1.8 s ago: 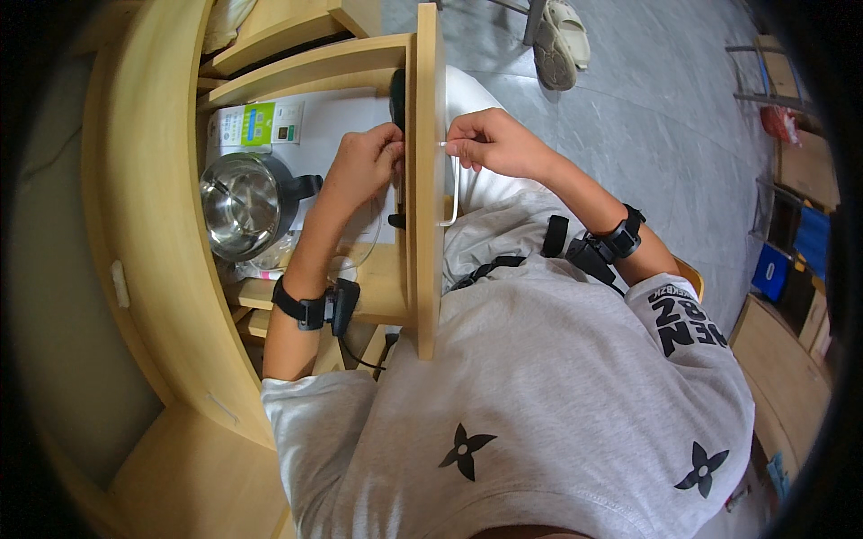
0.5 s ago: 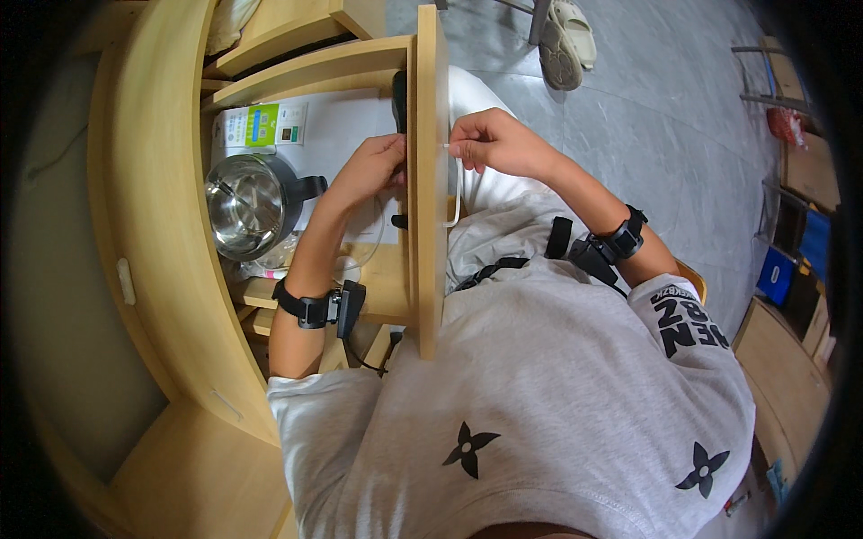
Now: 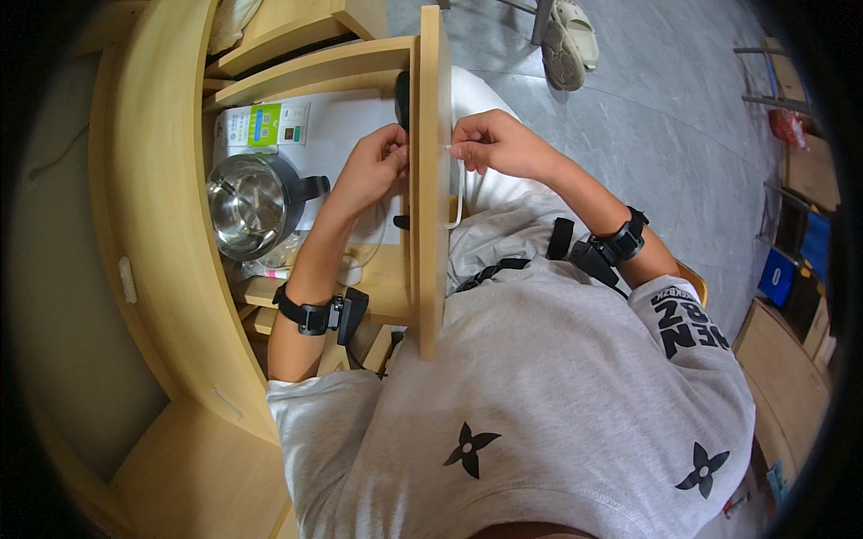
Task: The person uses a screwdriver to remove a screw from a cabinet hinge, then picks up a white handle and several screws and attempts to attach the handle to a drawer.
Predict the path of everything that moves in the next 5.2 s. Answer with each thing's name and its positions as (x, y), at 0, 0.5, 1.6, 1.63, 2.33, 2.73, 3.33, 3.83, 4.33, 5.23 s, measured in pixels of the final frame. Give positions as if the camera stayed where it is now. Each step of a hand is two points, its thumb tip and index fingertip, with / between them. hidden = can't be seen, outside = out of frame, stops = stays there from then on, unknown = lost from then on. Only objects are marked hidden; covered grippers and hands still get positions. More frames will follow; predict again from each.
white U-shaped drawer handle: (225, 402) (225, 402) (225, 402) (225, 402) (232, 403) (191, 359) (364, 48) outside outside outside
wide wooden drawer with steel pot and papers: (343, 195) (343, 195) (318, 179) (307, 183) (285, 208) stops
small wooden drawer with white and yellow cloths: (297, 30) (297, 30) (297, 30) (297, 30) (297, 30) outside outside (302, 35) stops
left hand: (411, 149)/(412, 154) (422, 135)/(435, 145) (325, 215)/(326, 206) (312, 233)/(313, 222) (242, 412)/(246, 415) (197, 360)/(195, 350) (370, 46)/(361, 44) outside outside outside
right hand: (453, 150)/(463, 157) (459, 147)/(466, 153) (396, 135)/(406, 142) (389, 134)/(399, 140) (359, 109)/(360, 118) (371, 9)/outside (380, 45)/(373, 21) outside outside outside

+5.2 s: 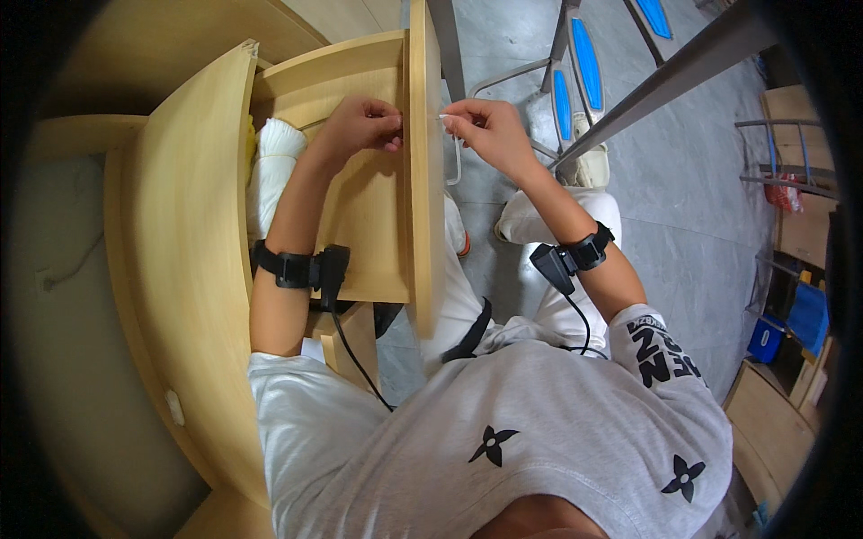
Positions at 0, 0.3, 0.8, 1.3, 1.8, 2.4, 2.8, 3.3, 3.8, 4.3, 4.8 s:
white U-shaped drawer handle: (457, 151) (450, 142) (446, 123) (453, 144) (451, 140) (453, 137) (454, 139) (454, 136) (452, 135) (453, 133) (452, 120)
left hand: (400, 119)/(404, 126) (398, 122)/(401, 127) (399, 118)/(402, 123) (400, 108)/(404, 115) (399, 105)/(402, 112) (402, 112)/(401, 112) (400, 108)/(401, 117) stops

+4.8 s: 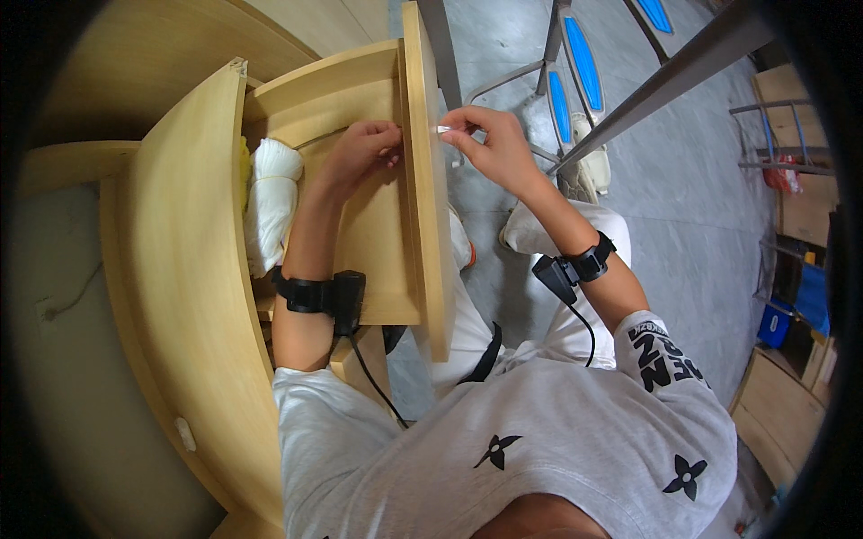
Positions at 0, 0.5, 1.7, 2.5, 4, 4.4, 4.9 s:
white U-shaped drawer handle: (454, 147) (459, 167) (457, 146) stops
left hand: (403, 130)/(405, 146) (405, 129)/(403, 142) (428, 124)/(417, 148) (436, 123)/(420, 141) (423, 187)/(419, 195) stops
right hand: (447, 135)/(449, 123) (452, 131)/(446, 134) (497, 180)/(459, 163) (462, 172)/(465, 181) (467, 176)/(463, 183) (465, 178)/(463, 186) (459, 179)/(464, 192)

